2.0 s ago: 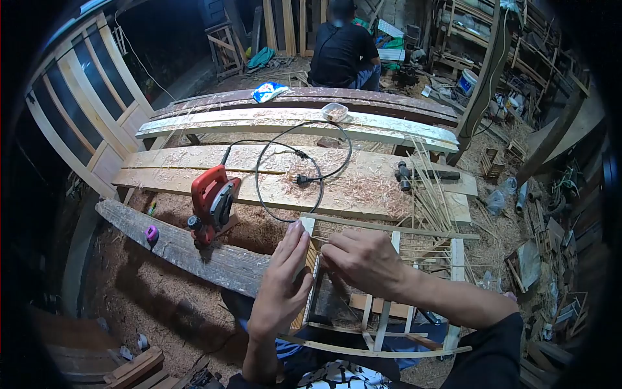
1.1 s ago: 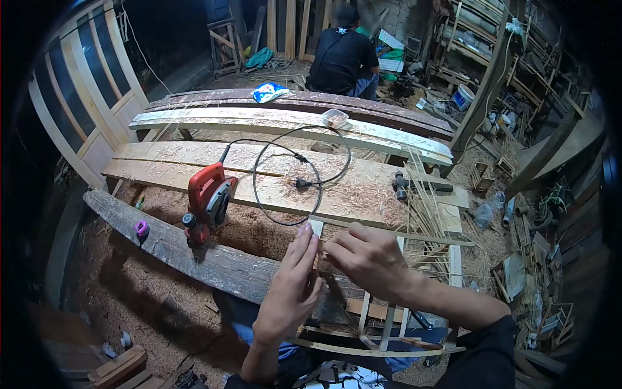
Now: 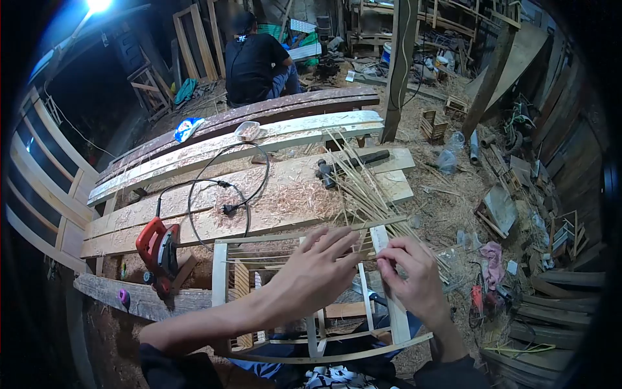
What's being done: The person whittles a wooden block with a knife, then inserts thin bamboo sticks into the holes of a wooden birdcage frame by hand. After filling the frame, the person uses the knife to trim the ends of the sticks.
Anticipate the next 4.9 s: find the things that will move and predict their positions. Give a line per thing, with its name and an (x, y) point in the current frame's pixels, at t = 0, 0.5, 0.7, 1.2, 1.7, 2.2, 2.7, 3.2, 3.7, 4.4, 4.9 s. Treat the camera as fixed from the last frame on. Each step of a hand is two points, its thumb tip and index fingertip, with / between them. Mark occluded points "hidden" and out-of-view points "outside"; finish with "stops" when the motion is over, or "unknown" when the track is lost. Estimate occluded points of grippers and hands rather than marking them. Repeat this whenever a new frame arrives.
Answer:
wooden birdcage frame: (319, 297) (308, 299) (308, 298) (310, 300) stops
left hand: (351, 273)/(360, 254) (365, 269)/(363, 259) (367, 267)/(363, 258) (367, 272)/(376, 256) (368, 274)/(379, 262) (360, 279)/(374, 264) (363, 279)/(371, 265) (368, 275)/(374, 264) (370, 270)/(380, 259) (368, 273)/(378, 264) (380, 273)/(379, 264)
right hand: (382, 261)/(383, 254) (388, 265)/(388, 254) (388, 262)/(388, 252) (390, 260)/(391, 251) (399, 264)/(393, 252) (400, 266)/(389, 251) (396, 273)/(380, 248) (396, 269)/(387, 250) (393, 268)/(391, 258) (395, 272)/(392, 259) (398, 278)/(395, 266)

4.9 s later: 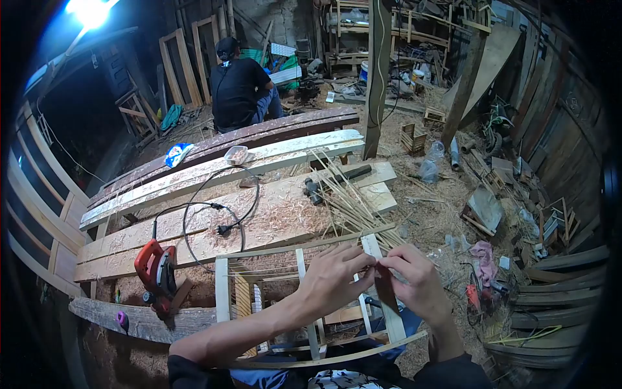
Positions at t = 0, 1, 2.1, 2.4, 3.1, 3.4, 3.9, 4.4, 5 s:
left hand: (370, 269)/(369, 261) (370, 264)/(366, 259) (368, 266)/(366, 260) (366, 271)/(369, 265) (363, 262)/(363, 257) (365, 272)/(366, 264) (366, 273)/(369, 265) (356, 273)/(372, 257) (349, 271)/(360, 256)
right hand: (387, 272)/(383, 260) (384, 271)/(384, 265) (378, 276)/(387, 270) (390, 266)/(384, 257) (370, 291)/(374, 280) (383, 267)/(387, 252) (381, 270)/(380, 262) (366, 283)/(377, 239) (367, 282)/(375, 242)

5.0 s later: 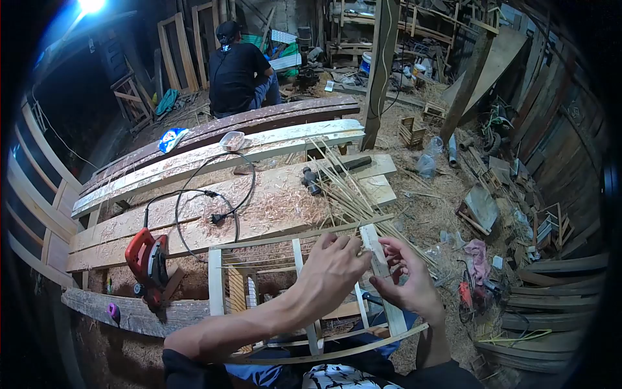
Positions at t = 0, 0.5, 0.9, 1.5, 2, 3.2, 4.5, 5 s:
left hand: (351, 268)/(363, 252) (352, 268)/(360, 252) (358, 276)/(358, 269) (354, 276)/(353, 268) (354, 275)/(356, 265) (353, 271)/(351, 266) (344, 263)/(364, 245) (326, 264)/(339, 240)

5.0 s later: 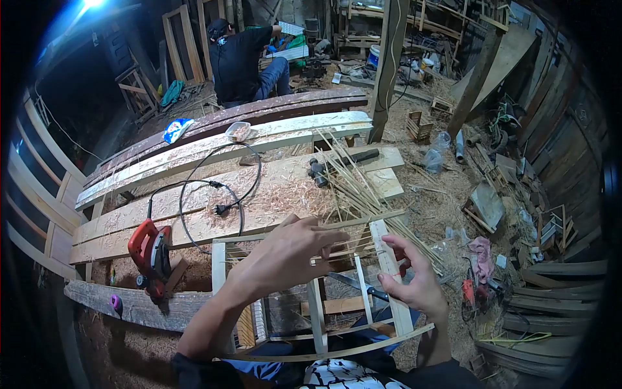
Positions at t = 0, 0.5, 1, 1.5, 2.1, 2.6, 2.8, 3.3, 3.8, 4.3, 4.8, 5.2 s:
wooden birdcage frame: (314, 294) (316, 302) (319, 307) (320, 311) (315, 318) (317, 317) (316, 320) (310, 329) (303, 317) (305, 307) stops
thin bamboo stick: (305, 261) (307, 269) (310, 278) (310, 278) (310, 278) (310, 278) (310, 278) hidden hidden hidden hidden hidden
thin bamboo stick: hidden hidden (309, 279) (310, 283) (313, 289) (313, 289) (313, 289) (310, 292) (303, 280) (303, 272) stops
left hand: (332, 258)/(347, 234) (324, 264)/(327, 252) (335, 314)/(346, 291) (327, 321)/(342, 298) (265, 307)/(262, 292) (248, 296)/(242, 292) (246, 299)/(225, 291) (239, 301)/(213, 297) (229, 299)/(213, 283) (229, 293)/(218, 282) stops
right hand: (380, 277)/(385, 236) (385, 287)/(384, 253) (386, 293)/(394, 260) (388, 299)/(395, 269) (355, 294)/(371, 262) (355, 298)/(370, 270) (350, 301)/(359, 275) (261, 306)/(253, 296) (256, 300)/(228, 285) (259, 294)/(235, 275) (266, 299)/(243, 279) (266, 299)/(242, 278)

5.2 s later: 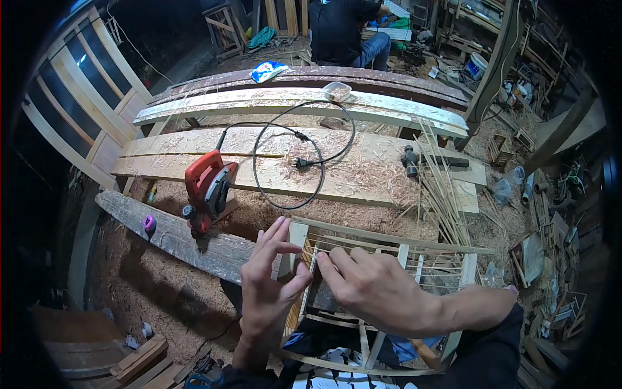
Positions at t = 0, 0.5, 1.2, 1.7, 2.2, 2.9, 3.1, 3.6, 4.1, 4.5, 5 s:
left hand: (304, 264)/(296, 246) (304, 266)/(299, 241) (303, 265)/(298, 243) (303, 268)/(296, 245) (306, 265)/(298, 238) (299, 250)/(297, 246) (292, 242)/(292, 237) (298, 235)/(295, 235) (301, 239)/(292, 242) (312, 242)/(299, 246) (335, 275)/(341, 248)
right hand: (345, 282)/(329, 252) (345, 283)/(330, 254) (341, 282)/(325, 256) (339, 280)/(318, 249) (333, 270)/(329, 258) (326, 264)/(316, 251) (308, 255)/(305, 243) (320, 250)/(330, 244) (331, 256)/(344, 249) (329, 257)/(344, 248) (381, 206)/(384, 194)

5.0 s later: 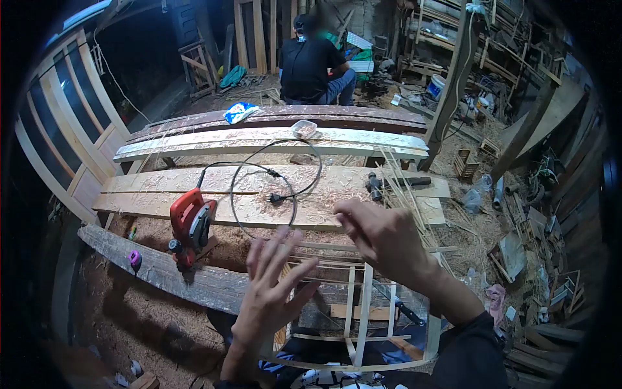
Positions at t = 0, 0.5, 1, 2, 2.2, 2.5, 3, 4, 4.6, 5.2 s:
wooden birdcage frame: (362, 311) (363, 294) (363, 299) (360, 309) (360, 309) (359, 309) (361, 312) (359, 307) stops
left hand: (313, 284)/(314, 259) (330, 287)/(332, 265) (330, 291)/(335, 272) (295, 280)/(280, 262) (296, 283)/(287, 270) (299, 284)/(293, 279) (298, 285)/(293, 283) (408, 291)/(414, 277) (401, 290)/(427, 269) (408, 285)/(417, 269)
right hand: (341, 220)/(343, 210) (449, 256)/(444, 243) (435, 257)/(441, 237) (329, 287)/(326, 277) (339, 289)/(331, 280) (336, 286)/(329, 278) (389, 280)/(394, 270) (419, 294)/(438, 279) (420, 292)/(436, 271) (422, 289)/(433, 267)

